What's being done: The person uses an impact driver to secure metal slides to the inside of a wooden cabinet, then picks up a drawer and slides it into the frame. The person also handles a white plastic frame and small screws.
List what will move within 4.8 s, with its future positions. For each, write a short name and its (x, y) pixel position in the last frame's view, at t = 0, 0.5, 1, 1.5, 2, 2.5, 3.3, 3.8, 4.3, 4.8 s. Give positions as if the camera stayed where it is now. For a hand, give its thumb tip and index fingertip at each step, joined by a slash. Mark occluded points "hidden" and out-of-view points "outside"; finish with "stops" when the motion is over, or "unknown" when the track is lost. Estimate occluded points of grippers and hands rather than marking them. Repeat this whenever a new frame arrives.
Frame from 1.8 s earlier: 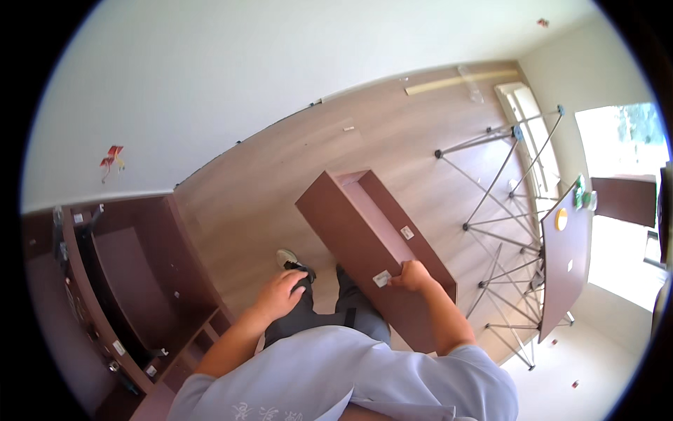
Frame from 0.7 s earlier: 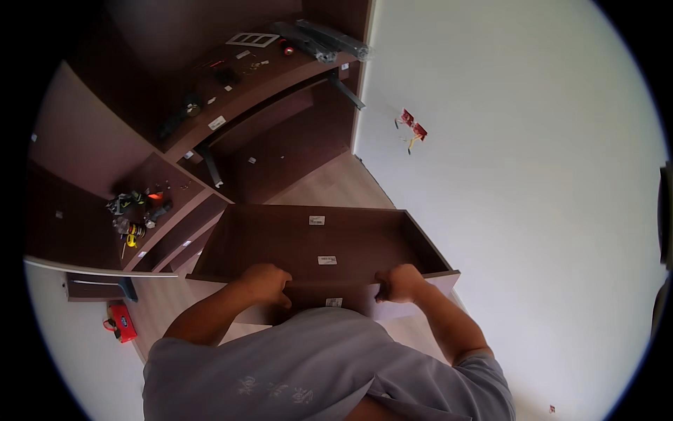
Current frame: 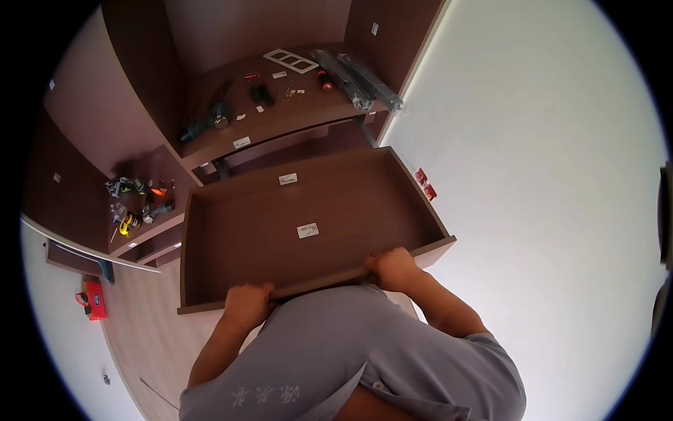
brown wooden drawer: (310, 229) (326, 188) (326, 178) (323, 173) (321, 174) (328, 176) (319, 185) (321, 188) (322, 186) (320, 168)
left hand: (277, 305)/(268, 298) (299, 264)/(288, 254) (308, 249)/(297, 241) (313, 240)/(301, 233) (307, 244)/(295, 236) (294, 248)/(282, 241) (256, 256)/(255, 245) (258, 255)/(253, 249) (283, 259)/(275, 255) (281, 228)/(269, 223)
right hand: (373, 280)/(373, 267) (389, 229)/(386, 217) (389, 213)/(386, 201) (389, 208)/(390, 197) (383, 207)/(380, 199) (372, 212)/(369, 211) (350, 221)/(348, 222) (343, 231)/(341, 232) (352, 235)/(348, 234) (353, 198)/(350, 197)

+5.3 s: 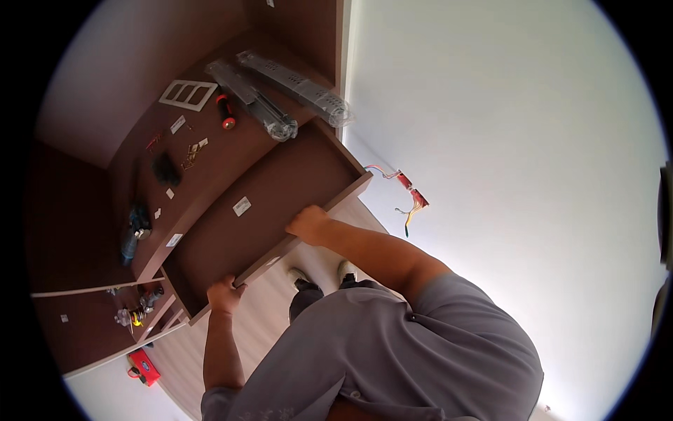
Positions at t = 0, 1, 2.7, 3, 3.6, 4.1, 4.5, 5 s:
brown wooden drawer: (263, 219) (247, 213) (224, 173) (220, 165) (215, 158) (210, 160) (221, 168) (211, 172)
left hand: (245, 286)/(233, 286) (225, 252)/(215, 248) (195, 222)/(181, 221) (193, 218)/(176, 217) (176, 225)/(154, 234) (156, 243)/(143, 256) (189, 230)/(170, 241) (267, 259)/(262, 254)
right hand: (303, 233)/(299, 232) (282, 199)/(276, 194) (260, 153)/(258, 141) (253, 150)/(252, 139) (260, 145)/(261, 132) (272, 139)/(280, 120) (289, 146)/(292, 132) (248, 153)/(242, 149)

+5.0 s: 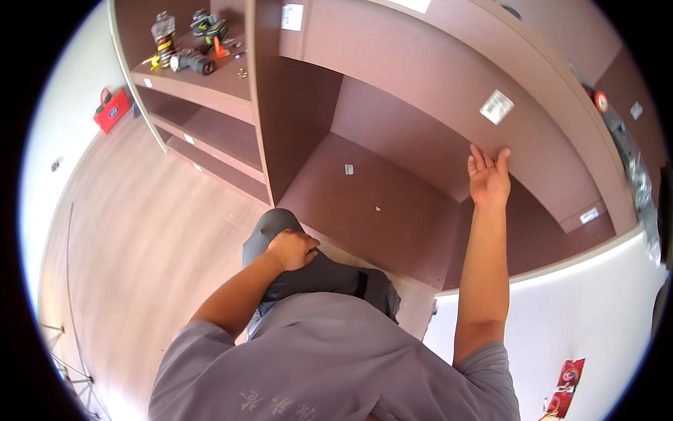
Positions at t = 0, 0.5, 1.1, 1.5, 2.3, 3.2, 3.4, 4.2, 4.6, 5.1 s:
brown wooden drawer: (463, 100) (466, 109) (449, 118) (465, 93) (465, 93) (465, 93) (465, 93) (465, 93) (465, 93) (454, 103)
left hand: (312, 252)/(315, 241) (295, 249)/(296, 240) (297, 249)/(299, 240) (297, 244)/(299, 235) (297, 244)/(299, 235) (292, 234)/(295, 229) (290, 233)/(293, 228) (286, 243)/(288, 238) (290, 242)/(291, 237) (298, 245)/(296, 238)
right hand: (507, 152)/(494, 144) (516, 167)/(504, 153) (518, 211)/(506, 190) (438, 212)/(430, 216) (419, 187)/(413, 191) (313, 79)/(307, 41) (321, 90)/(310, 56) (548, 200)/(572, 205) (546, 203)/(570, 211) (504, 153)/(496, 151)

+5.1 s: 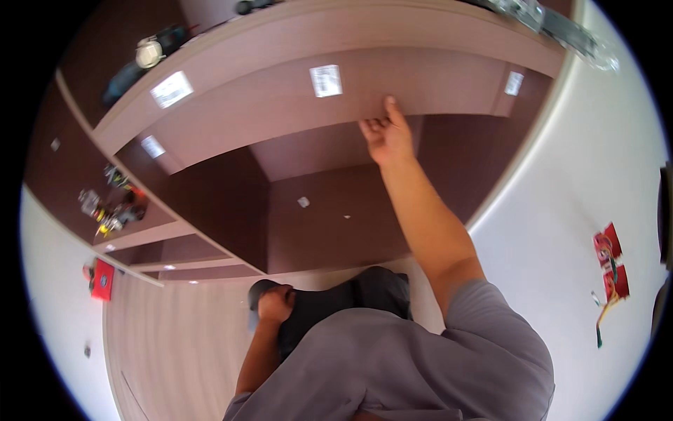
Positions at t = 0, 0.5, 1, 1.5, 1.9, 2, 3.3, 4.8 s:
brown wooden drawer: (326, 93) (331, 98) (343, 160) (369, 195) (356, 195) (339, 194) (329, 92) (325, 97)
left hand: (293, 295)/(290, 290) (292, 295)/(290, 291) (291, 292)/(289, 288) (292, 283)/(290, 276) (293, 282)/(291, 275) (295, 284)/(292, 276) (289, 299)/(288, 294) (290, 297)/(288, 292)
right hand: (387, 101)/(384, 103) (389, 116)/(382, 111) (434, 238)/(423, 201) (432, 327)/(426, 290) (438, 328)/(434, 293) (438, 324)/(437, 283) (353, 228)/(352, 218) (362, 125)/(357, 131)

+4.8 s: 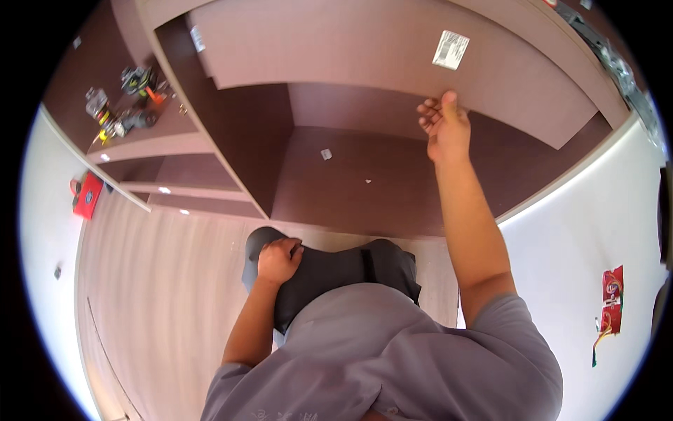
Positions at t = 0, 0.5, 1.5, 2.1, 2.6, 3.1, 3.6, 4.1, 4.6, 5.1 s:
brown wooden drawer: (415, 53) (383, 30) (383, 30) (383, 30) (404, 30) (413, 61) (424, 142) (490, 175) (441, 64) (441, 64)
left hand: (300, 250)/(298, 243) (298, 252)/(296, 245) (294, 243)/(294, 236) (290, 240)/(292, 234) (292, 238)/(293, 233) (293, 233)/(292, 229) (299, 225)/(297, 219) unknown
right hand: (447, 93)/(436, 97) (401, 120)/(397, 132) (342, 59)/(363, 56) (336, 84)/(352, 80) (468, 79)/(456, 77) (475, 113)/(462, 102) (478, 273)/(490, 214) (465, 310)/(482, 266) (398, 212)/(390, 212) (378, 279)/(379, 275)

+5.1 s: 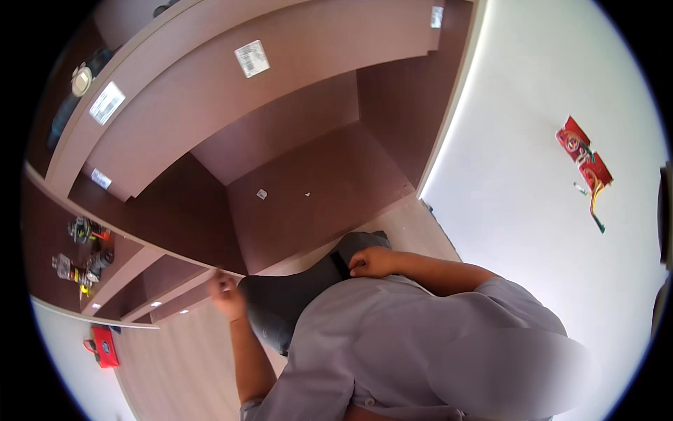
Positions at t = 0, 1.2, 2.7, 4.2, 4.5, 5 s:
brown wooden drawer: (258, 72) (258, 72) (258, 72) (208, 92) (203, 93) (202, 90)
left hand: (225, 276)/(217, 270) (127, 237)/(114, 248) (145, 226)/(125, 234) (147, 229)/(127, 233) stops
right hand: (352, 274)/(353, 269) (367, 288)/(367, 282) (415, 66)/(426, 31) (296, 63)/(290, 64) stops

